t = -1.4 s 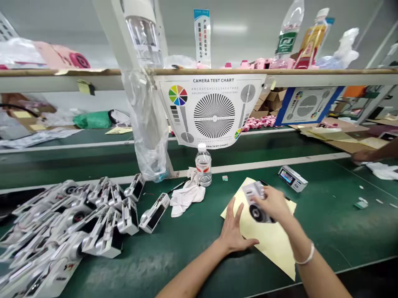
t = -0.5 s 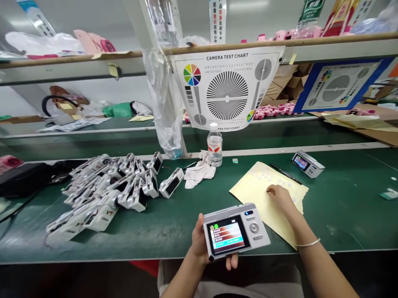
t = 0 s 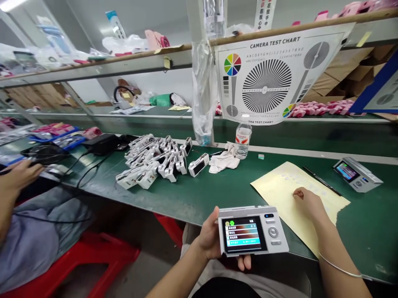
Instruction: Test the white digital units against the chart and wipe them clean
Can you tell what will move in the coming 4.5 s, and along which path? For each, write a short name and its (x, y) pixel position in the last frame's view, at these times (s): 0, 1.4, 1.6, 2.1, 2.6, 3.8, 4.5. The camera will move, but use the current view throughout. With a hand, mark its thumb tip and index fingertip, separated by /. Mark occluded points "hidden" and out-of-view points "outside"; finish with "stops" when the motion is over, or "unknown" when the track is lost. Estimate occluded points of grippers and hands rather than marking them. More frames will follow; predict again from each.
white digital camera: (252, 231) (247, 219) (236, 224) (235, 227) (231, 198) (241, 202) (238, 204)
left hand: (215, 204)/(261, 237) (223, 201)/(253, 219) (211, 203)/(243, 224) (214, 208)/(245, 234) (213, 190)/(241, 201) (233, 222)/(229, 187) (232, 220)/(229, 191)
right hand: (291, 194)/(293, 196) (270, 237)/(292, 237) (260, 241)/(282, 239) (257, 239)/(249, 209) (249, 196)/(243, 180) (253, 207)/(253, 193) (253, 208)/(250, 195)

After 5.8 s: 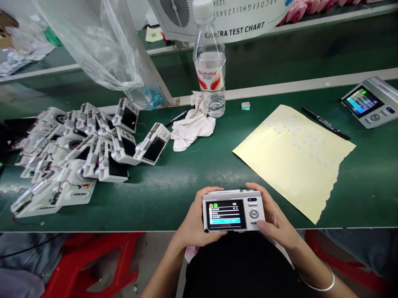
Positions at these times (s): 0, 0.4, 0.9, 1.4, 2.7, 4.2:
white digital camera: (233, 211) (233, 211) (234, 212) (234, 212) (234, 212) (225, 199)
left hand: (227, 233)/(218, 190) (225, 231)/(216, 189) (225, 232)/(216, 190) (226, 231)/(215, 190) (226, 232)/(217, 189) (212, 209)/(208, 180)
right hand: (254, 219)/(246, 186) (248, 217)/(246, 185) (251, 216)/(247, 185) (254, 211)/(247, 185) (252, 210)/(249, 182) (247, 217)/(246, 178)

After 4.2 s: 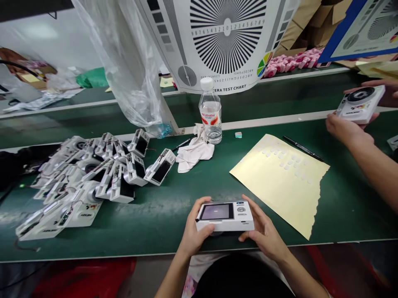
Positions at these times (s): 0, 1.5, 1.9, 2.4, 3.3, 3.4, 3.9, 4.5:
white digital camera: (225, 215) hidden hidden (193, 213) (241, 224) (240, 224) (223, 287) (230, 279)
yellow sticker sheet: (283, 180) (276, 181) (312, 179) (249, 181) (252, 181) stops
right hand: (245, 231)/(243, 196) (262, 245)/(263, 205) outside/(378, 214) (269, 214)/(258, 203) (258, 223)/(251, 200) (260, 224)/(251, 199) outside/(247, 255) (256, 294)/(254, 241)

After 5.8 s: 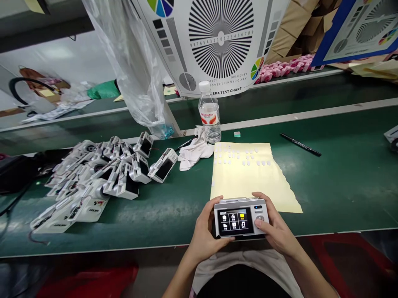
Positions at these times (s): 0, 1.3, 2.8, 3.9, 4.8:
white digital camera: (241, 219) (230, 234) (227, 229) (235, 219) (235, 219)
left hand: (233, 238)/(220, 200) (234, 286)/(244, 211) (254, 249)/(250, 217) (231, 234)/(216, 196) (232, 233)/(218, 197)
right hand: (255, 215)/(253, 194) (251, 251)/(244, 212) (244, 239)/(237, 215) (247, 216)/(245, 191) (247, 217)/(246, 195)

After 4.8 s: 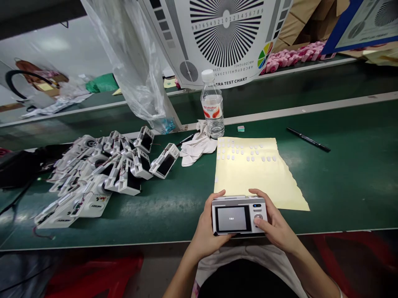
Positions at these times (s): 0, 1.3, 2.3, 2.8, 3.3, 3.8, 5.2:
white digital camera: (239, 216) (233, 218) (231, 217) (238, 212) (244, 213) (245, 213) (245, 216)
left hand: (236, 230)/(221, 193) (257, 233)/(248, 210) (250, 231)/(248, 210) (243, 237)/(235, 197) (242, 229)/(222, 188) (242, 231)/(224, 190) (242, 231)/(223, 194)
right hand: (253, 214)/(250, 191) (249, 226)/(252, 207) (244, 224)/(245, 203) (254, 216)/(251, 194) (259, 213)/(255, 191) stops

